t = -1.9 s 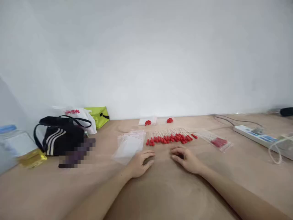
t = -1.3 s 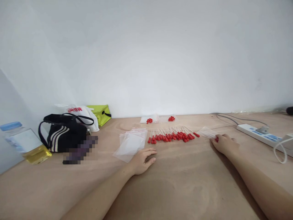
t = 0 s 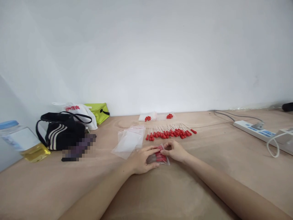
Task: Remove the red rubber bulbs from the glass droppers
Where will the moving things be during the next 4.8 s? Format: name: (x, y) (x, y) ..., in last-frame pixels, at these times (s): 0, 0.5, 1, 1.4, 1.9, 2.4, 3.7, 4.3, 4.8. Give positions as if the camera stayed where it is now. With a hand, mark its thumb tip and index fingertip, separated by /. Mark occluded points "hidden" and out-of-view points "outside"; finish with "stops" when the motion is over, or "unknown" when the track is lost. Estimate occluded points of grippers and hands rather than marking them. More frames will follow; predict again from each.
clear zip bag: (156, 157) (156, 153) (150, 151) stops
left hand: (158, 167)/(161, 150) (157, 160)/(159, 151) (169, 158)/(161, 156) (164, 156)/(161, 154) (168, 155)/(161, 157) (163, 152)/(161, 157) (164, 146)/(160, 153) (160, 146)/(160, 152) (161, 146)/(159, 152)
right hand: (161, 152)/(164, 150) (163, 150)/(167, 142) (163, 151)/(166, 142) (163, 152)/(166, 142) (162, 150)/(168, 144) (163, 151)/(168, 144) (161, 150)/(163, 153) stops

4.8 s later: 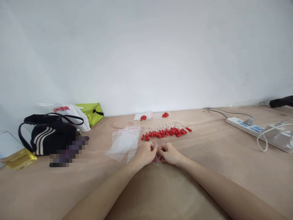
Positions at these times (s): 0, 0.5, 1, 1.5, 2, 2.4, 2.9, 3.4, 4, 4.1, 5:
clear zip bag: (144, 153) (143, 154) (150, 150) (153, 155) (152, 152) (152, 151) (153, 151) (154, 152) stops
bunch of red-bulb glass droppers: hidden hidden hidden hidden hidden (160, 149) (161, 147) (165, 146) (195, 124) (188, 125) (182, 129)
left hand: (156, 146)/(155, 152) (154, 145)/(153, 150) (150, 142)/(150, 149) (150, 161)/(152, 148) (151, 155)/(152, 145) (151, 155)/(153, 146) (151, 155)/(153, 146) (151, 155)/(153, 148) stops
right hand: (156, 151)/(159, 155) (156, 150)/(158, 157) (162, 149)/(163, 156) (161, 152)/(158, 151) (160, 158)/(156, 150) (159, 160)/(161, 152) (159, 155)/(161, 149) (166, 147)/(166, 144) (192, 124)/(194, 124) (186, 125)/(186, 126) (178, 137)/(182, 128)

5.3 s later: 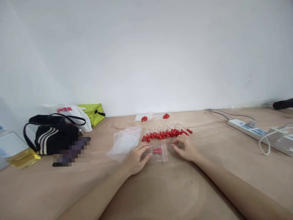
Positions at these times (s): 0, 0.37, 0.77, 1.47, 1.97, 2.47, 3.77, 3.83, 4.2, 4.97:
clear zip bag: (156, 153) (156, 153) (155, 154) (157, 156) (157, 158) (157, 158) (124, 139) (124, 138) (120, 140) (120, 140)
bunch of red-bulb glass droppers: (156, 150) (156, 150) (159, 152) (173, 124) (150, 134) (150, 135) hidden hidden hidden hidden
glass dropper tube: hidden hidden hidden hidden hidden hidden (145, 132) (145, 132) (145, 132) (156, 136)
left hand: (150, 154)/(153, 148) (152, 159)/(156, 148) (152, 159)/(153, 143) (154, 185)/(160, 159) (154, 170)/(158, 153) (154, 153)/(154, 149) (134, 143)/(135, 138) (134, 143)/(134, 137) (146, 140)/(146, 137) (147, 146)/(149, 143)
right hand: (173, 144)/(173, 144) (159, 156)/(161, 151) (161, 155)/(163, 152) (179, 124)/(179, 121) (150, 136)/(146, 136) (174, 146)/(171, 140) (174, 150)/(171, 151) (173, 150)/(171, 151) (173, 151)/(170, 152) (170, 148)/(168, 137)

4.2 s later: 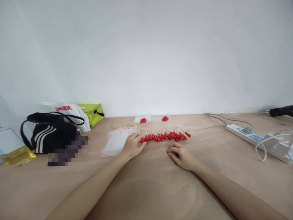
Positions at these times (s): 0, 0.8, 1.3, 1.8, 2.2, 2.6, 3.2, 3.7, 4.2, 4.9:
red rubber bulb: (142, 141) (146, 144) (149, 152) (149, 154) (141, 148) (136, 144) (138, 147) stops
glass dropper tube: (144, 134) (155, 138) (157, 152) (157, 155) (163, 149) (159, 146) (158, 148) (157, 152) stops
red rubber bulb: hidden (142, 140) (142, 140) (142, 140) (142, 140) (142, 140) (142, 140) (141, 140) (140, 143) (149, 151)
glass dropper tube: hidden (144, 134) (144, 134) (144, 134) (144, 134) (144, 134) (144, 134) (144, 134) (149, 138) (157, 152)
left hand: (145, 142)/(144, 139) (145, 148)/(147, 145) (150, 156)/(153, 152) (148, 154)/(148, 157) (143, 149)/(143, 151) (135, 147)/(138, 142) (138, 149)/(139, 147) (142, 138)/(139, 141) (139, 144)/(139, 145) (150, 155)/(152, 151)
right hand: (171, 154)/(168, 155) (168, 151)/(166, 140) (156, 154)/(154, 155) (156, 156)/(156, 159) (162, 151)/(160, 153) (162, 148)/(159, 148) (157, 153)/(157, 148) (166, 150)/(164, 145) (165, 150)/(165, 140) (159, 153)/(156, 153)

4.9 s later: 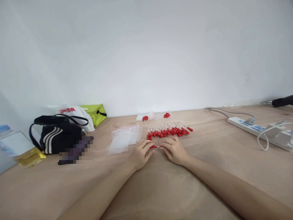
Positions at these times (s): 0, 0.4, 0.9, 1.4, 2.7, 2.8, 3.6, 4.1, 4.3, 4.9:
red rubber bulb: (153, 147) (154, 151) (144, 147) (139, 142) hidden hidden hidden (141, 142) stops
glass dropper tube: (160, 147) (162, 150) (172, 142) (163, 144) (158, 143) stops
red rubber bulb: hidden hidden hidden (148, 137) (149, 134) (149, 134) (156, 148) (156, 151) stops
glass dropper tube: hidden hidden hidden (148, 130) (149, 128) (149, 129) (165, 148) (163, 151) stops
left hand: (153, 151)/(155, 146) (154, 151)/(154, 152) (143, 149)/(146, 148) (140, 141)/(139, 140) (152, 132)/(151, 135) (151, 132)/(150, 134) (155, 150)/(157, 148) (155, 151)/(156, 153) (154, 151)/(155, 153) (152, 151)/(153, 154)
right hand: (162, 148)/(160, 148) (162, 151)/(161, 152) (175, 143)/(171, 144) (167, 144)/(164, 144) (158, 146)/(158, 143) (158, 145)/(158, 143) (162, 150)/(161, 149) (163, 151)/(163, 153) (163, 152)/(164, 153) (164, 151)/(165, 154)

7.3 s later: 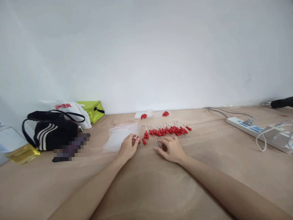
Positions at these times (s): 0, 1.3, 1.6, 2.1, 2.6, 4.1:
red rubber bulb: (144, 142) (149, 146) (152, 148) (152, 149) (145, 145) hidden
glass dropper tube: hidden (157, 144) (160, 147) (160, 150) (160, 144) (158, 147)
left hand: (139, 138)/(137, 137) (148, 147)/(147, 148) (151, 149)/(151, 146) (152, 150)/(153, 151) (146, 145)/(149, 146) (155, 133)/(153, 132)
right hand: (157, 148)/(158, 143) (160, 148)/(157, 137) (159, 148)/(157, 147) (160, 149)/(159, 151) (163, 145)/(162, 148) (162, 144)/(160, 143)

